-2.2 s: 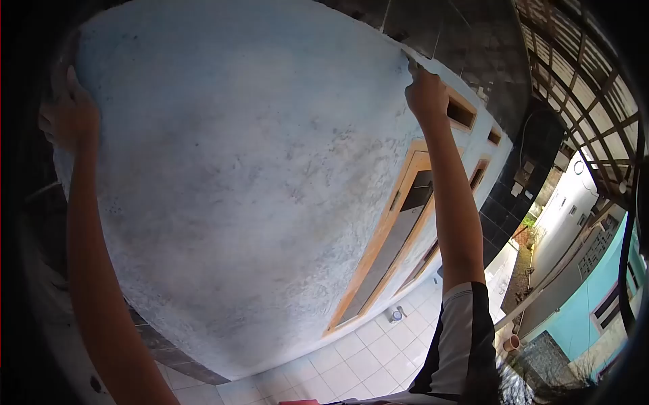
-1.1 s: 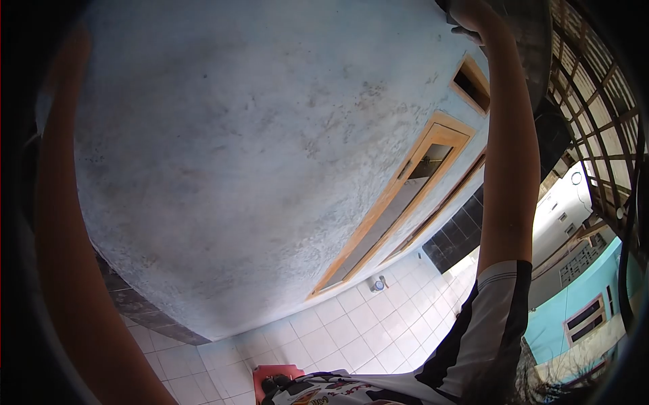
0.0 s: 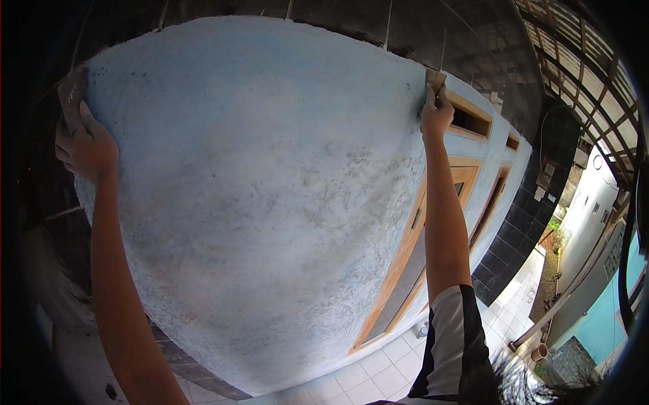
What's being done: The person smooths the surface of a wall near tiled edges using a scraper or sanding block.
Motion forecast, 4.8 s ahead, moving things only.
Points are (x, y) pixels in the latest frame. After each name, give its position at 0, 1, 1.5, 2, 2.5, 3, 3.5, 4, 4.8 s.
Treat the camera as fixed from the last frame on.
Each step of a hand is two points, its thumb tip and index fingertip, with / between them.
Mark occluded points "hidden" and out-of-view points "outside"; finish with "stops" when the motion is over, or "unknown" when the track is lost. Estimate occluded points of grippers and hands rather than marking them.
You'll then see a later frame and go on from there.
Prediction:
metal scraper with orange handle: (435, 84) (439, 84) (444, 86) (427, 73) (426, 75) (433, 82) (431, 81) (429, 81) (360, 289)
reddish-brown folded sandpaper: (72, 94) (71, 96) (71, 96) (71, 96) (71, 97) (71, 97) (71, 96) (71, 96) (72, 109)
right hand: (429, 89)/(438, 88) (436, 88)/(438, 91) (436, 90)/(438, 90) (422, 80)/(427, 85) (421, 82)/(424, 85) (425, 83)/(429, 85) (425, 84)/(427, 86) (423, 88)/(429, 86) (360, 301)/(364, 282)

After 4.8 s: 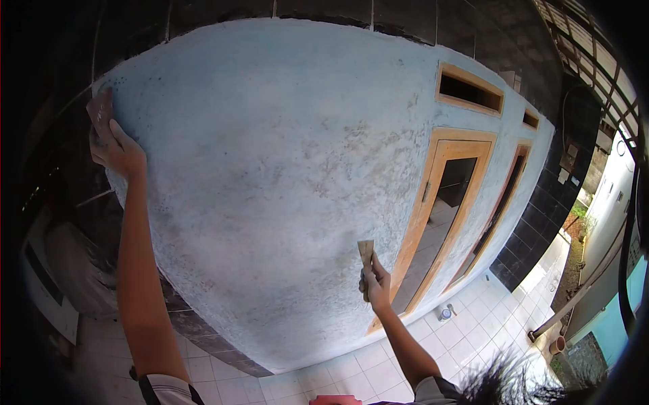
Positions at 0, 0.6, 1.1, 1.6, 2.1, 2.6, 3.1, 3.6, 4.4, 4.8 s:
metal scraper with orange handle: (366, 258) (368, 331) (280, 333) (265, 352) (238, 375) (246, 378) (230, 358) (184, 357) (126, 78) (124, 75)
reddish-brown folded sandpaper: (99, 112) (250, 378) (248, 364) (246, 357) (251, 360) (261, 369) (283, 309) (462, 80) hidden hidden
left hand: (116, 120)/(100, 115) (250, 385)/(245, 381) (238, 372)/(246, 365) (246, 370)/(249, 355) (237, 375)/(253, 368) (242, 378)/(260, 384) (229, 354)/(248, 358) (195, 360)/(187, 350) (118, 118)/(128, 75) (115, 111)/(124, 74)
right hand: (365, 269)/(371, 251) (373, 335)/(367, 333) (290, 336)/(286, 343) (263, 354)/(257, 345) (259, 379)/(257, 357) (262, 367)/(273, 368) (293, 312)/(288, 306) (462, 89)/(462, 85) (444, 87)/(447, 88) (446, 87)/(450, 86)

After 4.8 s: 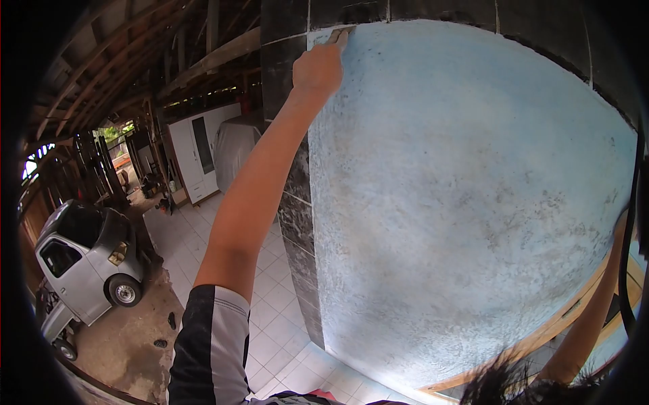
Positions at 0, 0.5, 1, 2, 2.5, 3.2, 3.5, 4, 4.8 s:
metal scraper with orange handle: (342, 36) (335, 33) (321, 34) hidden hidden hidden (294, 69) (293, 70) (292, 61)
left hand: (328, 63)/(342, 36) (324, 58)/(334, 43) (310, 52)/(319, 34) (291, 75)/(300, 47) (293, 86)/(302, 58) (296, 94)/(297, 71) (296, 91)/(297, 69) (297, 90)/(296, 68) (295, 81)/(296, 58)

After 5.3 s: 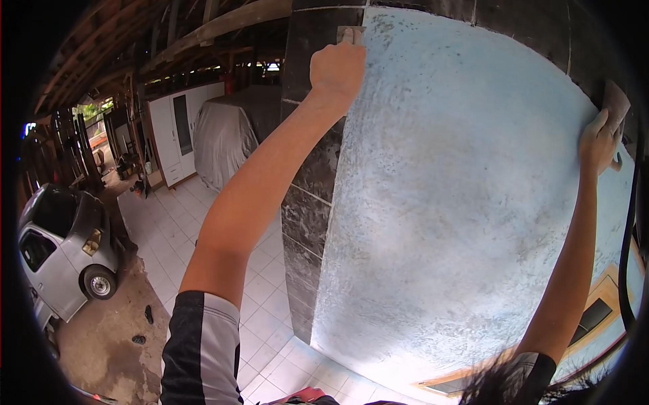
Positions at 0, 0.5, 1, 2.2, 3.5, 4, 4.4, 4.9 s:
metal scraper with orange handle: (350, 37) (352, 40) (353, 37) (352, 44) (353, 53) (356, 50) (368, 56) (368, 51)
left hand: (346, 63)/(352, 40) (350, 64)/(355, 41) (353, 60)/(357, 32) (352, 66)/(352, 42) (353, 75)/(355, 47) (352, 81)/(357, 47) (349, 91)/(366, 53) (353, 82)/(366, 47)
right hand: (601, 112)/(617, 108) (602, 113)/(614, 106) (601, 112)/(608, 111) (602, 112)/(609, 114) (598, 110)/(602, 113) (603, 112)/(617, 108) (600, 112)/(612, 115) (602, 113)/(614, 114)

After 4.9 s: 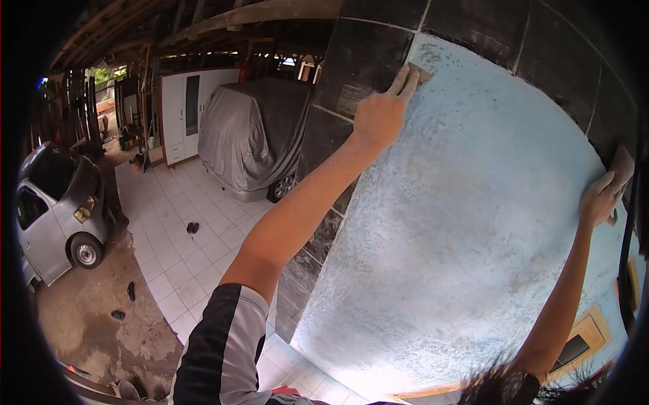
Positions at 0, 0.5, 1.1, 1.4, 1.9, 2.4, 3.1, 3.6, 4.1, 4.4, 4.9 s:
metal scraper with orange handle: (414, 79) (412, 59) (412, 79) (413, 74) (414, 73) (421, 60) (409, 81) (410, 82) (416, 76) (417, 80) (421, 65)
left hand: (393, 106)/(413, 75) (394, 84)/(414, 56) (390, 102)/(410, 77) (389, 95)/(411, 73) (394, 89)/(414, 69) (400, 73)/(420, 57) (390, 103)/(411, 78) (392, 103)/(412, 78) (394, 94)/(415, 75) (400, 98)/(418, 79) (405, 80)/(421, 66)

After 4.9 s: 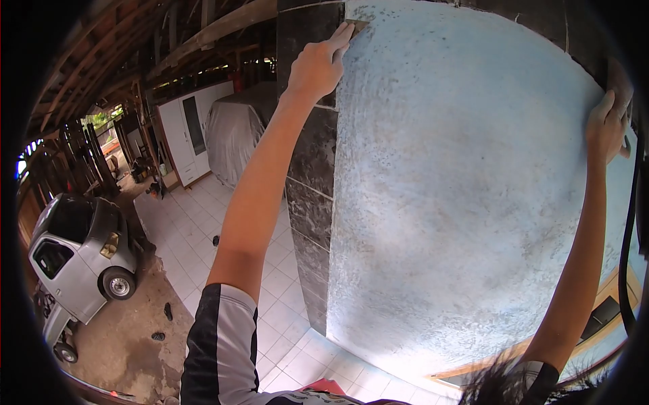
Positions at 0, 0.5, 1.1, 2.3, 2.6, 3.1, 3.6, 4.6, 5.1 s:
metal scraper with orange handle: (352, 29) (352, 33) (354, 23) (354, 25) (354, 29) (355, 13) (354, 11) (280, 367) (291, 363)
reddish-brown folded sandpaper: hidden hidden hidden hidden hidden hidden hidden (542, 140) (301, 347)
left hand: (340, 50)/(353, 30) (338, 53)/(350, 32) (338, 43)/(352, 23) (339, 44)/(352, 24) (339, 46)/(353, 27) (340, 31)/(352, 13) (341, 27)/(348, 11) (285, 361)/(280, 348) (287, 349)/(294, 362)

